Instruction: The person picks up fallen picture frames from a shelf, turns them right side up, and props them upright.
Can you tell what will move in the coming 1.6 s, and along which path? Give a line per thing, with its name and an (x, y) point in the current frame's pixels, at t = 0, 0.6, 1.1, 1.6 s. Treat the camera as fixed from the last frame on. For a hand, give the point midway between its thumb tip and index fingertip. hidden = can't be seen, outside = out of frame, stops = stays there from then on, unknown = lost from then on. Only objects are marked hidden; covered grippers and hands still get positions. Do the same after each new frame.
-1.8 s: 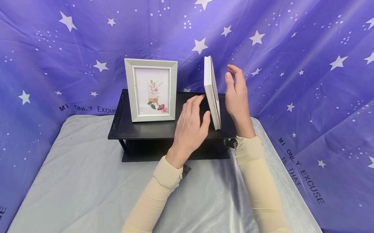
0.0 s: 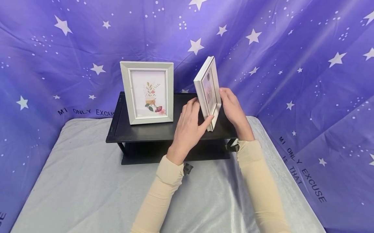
left hand: (210, 108) (207, 105) (204, 100) (201, 97)
right hand: (222, 89) (225, 93) (229, 96) (230, 101)

